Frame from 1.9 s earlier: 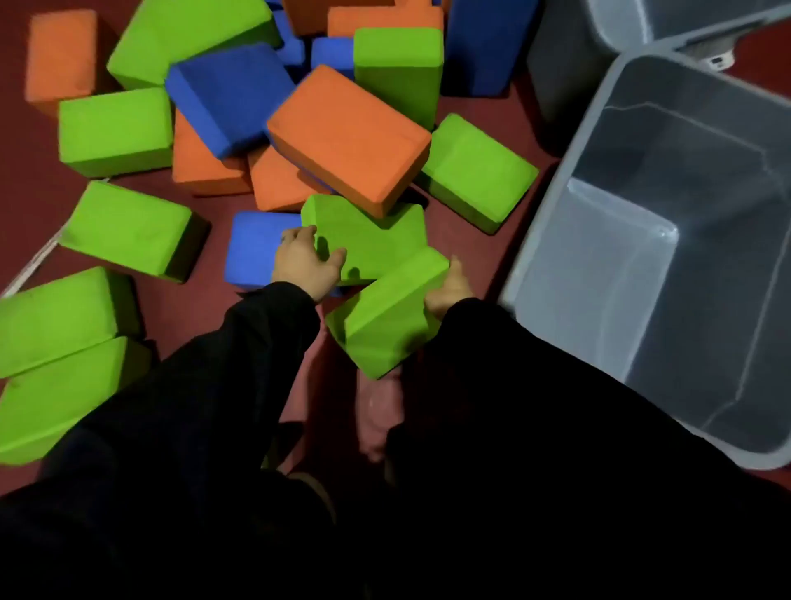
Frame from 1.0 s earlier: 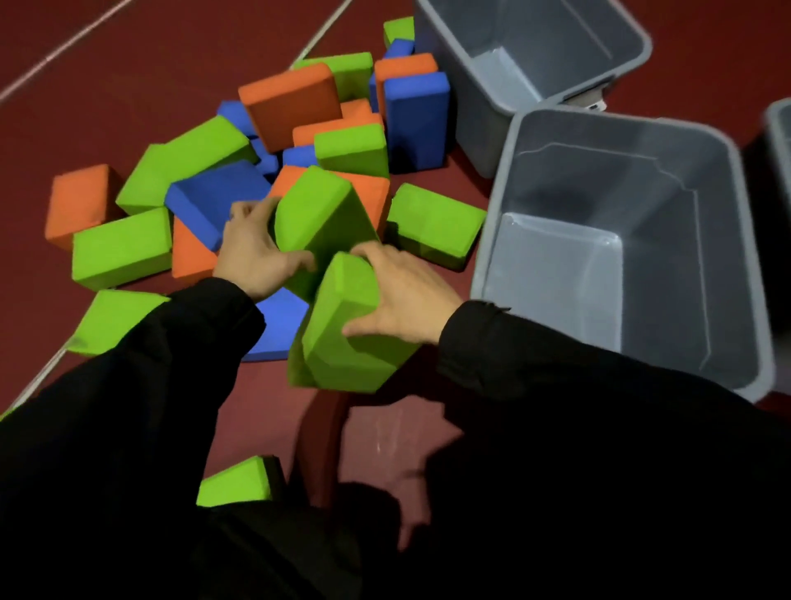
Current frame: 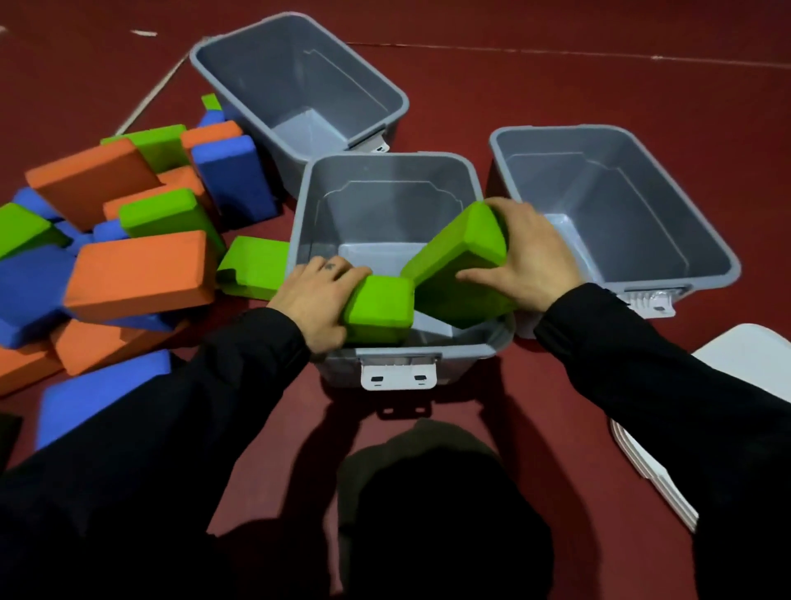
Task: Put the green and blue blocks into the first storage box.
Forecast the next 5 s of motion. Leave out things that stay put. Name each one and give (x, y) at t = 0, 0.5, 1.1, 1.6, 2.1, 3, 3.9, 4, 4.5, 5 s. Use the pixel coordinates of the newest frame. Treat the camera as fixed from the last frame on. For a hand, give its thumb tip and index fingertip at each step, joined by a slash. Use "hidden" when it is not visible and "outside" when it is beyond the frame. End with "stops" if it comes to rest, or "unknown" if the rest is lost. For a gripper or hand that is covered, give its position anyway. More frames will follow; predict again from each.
green foam block: (371, 309) (376, 319) (374, 324) (379, 329) (380, 325) (355, 328) stops
green foam block: (457, 266) (433, 279) (427, 313) (420, 319) (418, 322) hidden hidden hidden hidden hidden
blue foam block: (99, 393) (99, 393) (99, 393) (99, 393) (99, 393) (99, 393) (126, 399) (128, 397) (116, 393) (87, 380)
left hand: (339, 330)/(362, 271) (336, 327)/(353, 295) (365, 330)/(355, 309) (380, 323)/(373, 302) (387, 325)/(377, 295) (134, 351)/(136, 329) outside/(73, 564) outside/(82, 567) outside/(75, 583) (34, 582)/(29, 565)
right hand: (457, 275)/(485, 208) (434, 305)/(447, 240) (413, 332)/(422, 285) (403, 316)/(410, 295) (401, 324)/(413, 301) (233, 325)/(239, 329) (134, 408)/(184, 379) (137, 410)/(180, 401) (137, 421)/(165, 398) (98, 398)/(131, 332)

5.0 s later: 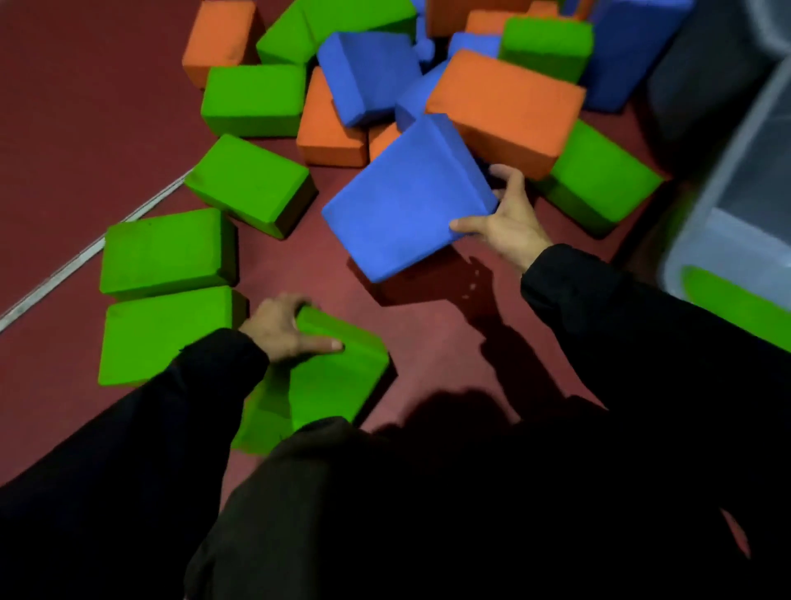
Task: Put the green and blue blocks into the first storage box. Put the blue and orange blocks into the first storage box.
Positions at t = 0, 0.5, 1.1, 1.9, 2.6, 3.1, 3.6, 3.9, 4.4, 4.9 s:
green foam block: (315, 381) (552, 144) outside (757, 275) (772, 282) (766, 289) (774, 286) (765, 280) stops
blue foam block: (410, 198) outside outside outside outside outside outside outside stops
left hand: (345, 349)/(318, 324) (580, 118)/(496, 32) outside (731, 284)/(779, 241) outside/(775, 251) outside/(782, 265) outside outside/(790, 246) (573, 139)/(551, 142) (456, 165)/(453, 170)
right hand: (444, 227)/(485, 175) outside outside outside outside outside outside outside (663, 160)/(636, 159) (535, 130)/(531, 161)

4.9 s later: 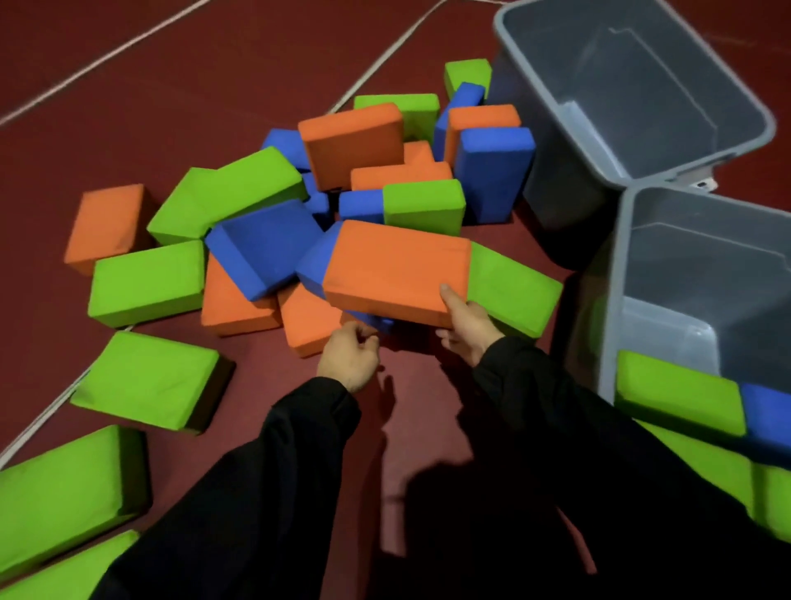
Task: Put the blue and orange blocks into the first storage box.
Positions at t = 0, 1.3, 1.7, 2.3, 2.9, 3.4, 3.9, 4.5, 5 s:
blue foam block: (324, 270) (525, 251) outside (664, 343) (669, 348) (669, 347) (681, 351) (686, 361) (706, 350)
orange foam block: (398, 272) outside outside outside (785, 358) (763, 365) (782, 392) (773, 385) outside
left hand: (373, 337)/(371, 342) (519, 256)/(471, 167) outside (706, 383)/(739, 338) (710, 381)/(719, 338) (725, 379)/(701, 332) (758, 399)/(711, 331) (768, 415)/(729, 341) (735, 368)/(702, 314)
right hand: (441, 285)/(447, 304) outside outside outside outside (776, 368)/(790, 338) (768, 398)/(786, 372) (775, 376)/(780, 366) outside/(790, 354)

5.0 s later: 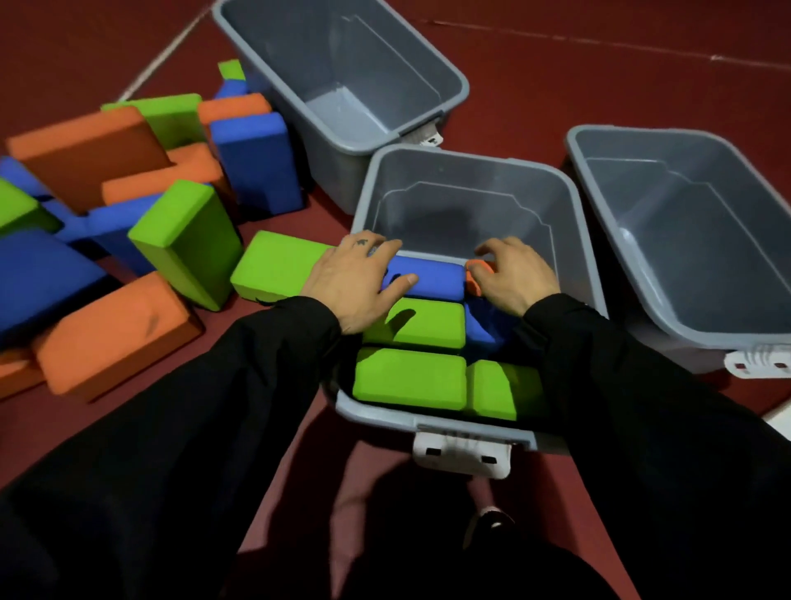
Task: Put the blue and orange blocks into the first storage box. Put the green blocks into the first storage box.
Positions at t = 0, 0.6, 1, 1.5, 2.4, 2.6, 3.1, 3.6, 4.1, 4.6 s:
green foam block: (185, 242) (185, 242) (185, 242) (190, 221) (172, 239) (150, 212) (197, 13) (466, 184) (435, 234) (436, 235)
green foam block: (278, 267) (278, 267) (278, 267) (268, 271) (297, 291) (292, 291) (375, 91) (605, 134) (511, 206) (499, 232)
left hand: (411, 275)/(395, 240) (133, 283)/(121, 275) (114, 290)/(102, 279) (202, 260)/(164, 211) (169, 259)/(85, 216) (141, 218)/(47, 187) (158, 43)/outside (428, 207)/(429, 151) (394, 259)/(424, 215) (410, 259)/(422, 226)
right hand: (474, 264)/(478, 256) (229, 265)/(230, 257) (227, 269)/(236, 252) (276, 275)/(250, 240) (271, 289)/(269, 252) (273, 278)/(254, 244) (396, 123)/(424, 64) (643, 148)/(701, 102) (530, 216)/(540, 171) (513, 255)/(510, 209)

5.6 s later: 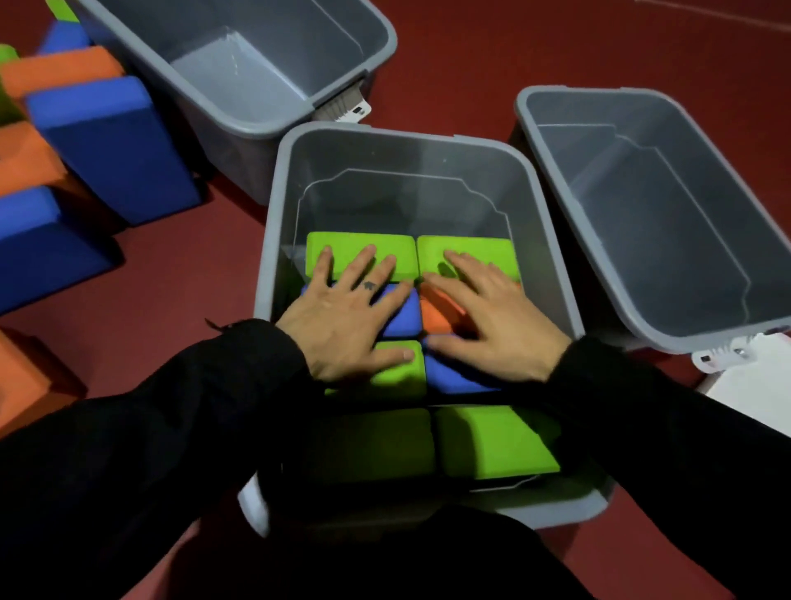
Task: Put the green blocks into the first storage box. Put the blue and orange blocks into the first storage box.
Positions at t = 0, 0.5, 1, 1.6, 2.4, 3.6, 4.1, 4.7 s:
orange foam block: (32, 381) (32, 381) (32, 381) (32, 381) (32, 381) outside outside (551, 31)
left hand: (413, 350)/(411, 274) (384, 459)/(416, 354) (376, 448)/(409, 335) (394, 437)/(414, 352) (154, 286)/(157, 257) outside outside (133, 78)/outside
right hand: (430, 342)/(425, 273) (482, 476)/(434, 348) (461, 452)/(426, 330) (451, 443)/(440, 345) (246, 293)/(252, 293) outside/(10, 359) outside (612, 75)/outside

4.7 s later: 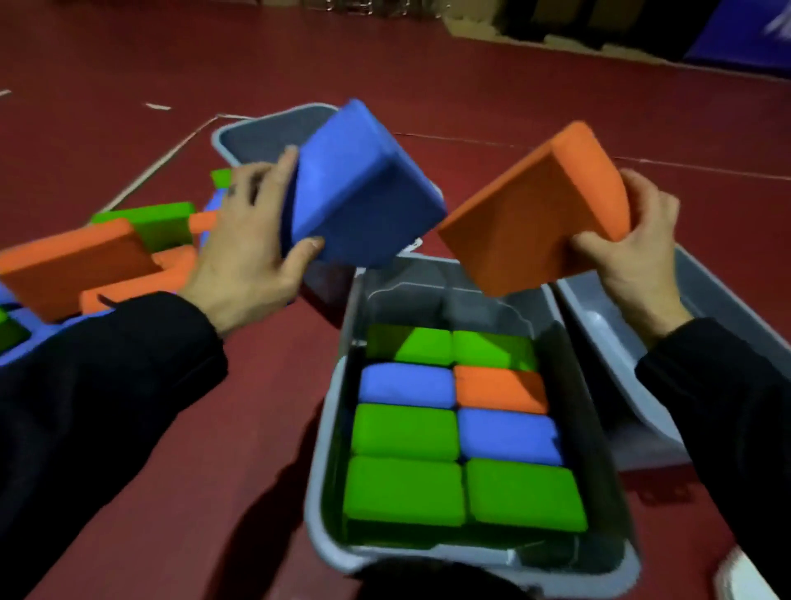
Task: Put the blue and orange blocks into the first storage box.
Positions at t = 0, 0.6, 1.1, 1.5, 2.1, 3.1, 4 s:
blue foam block: (362, 188) (448, 291) (433, 304) (425, 304) (426, 304) (422, 310) (422, 310)
orange foam block: (538, 213) (538, 266) (498, 296) (478, 309) (489, 314) stops
left hand: (314, 241)/(285, 154) (391, 312)/(428, 269) (398, 332)/(416, 297) (432, 331)/(417, 299) (432, 326)/(419, 298) (401, 534)/(438, 436) (387, 493)/(397, 453)
right hand: (577, 237)/(617, 178) (574, 289)/(572, 232) (527, 314)/(516, 271) (477, 321)/(499, 293) (455, 326)/(471, 295) (511, 533)/(487, 427) (498, 558)/(487, 451)

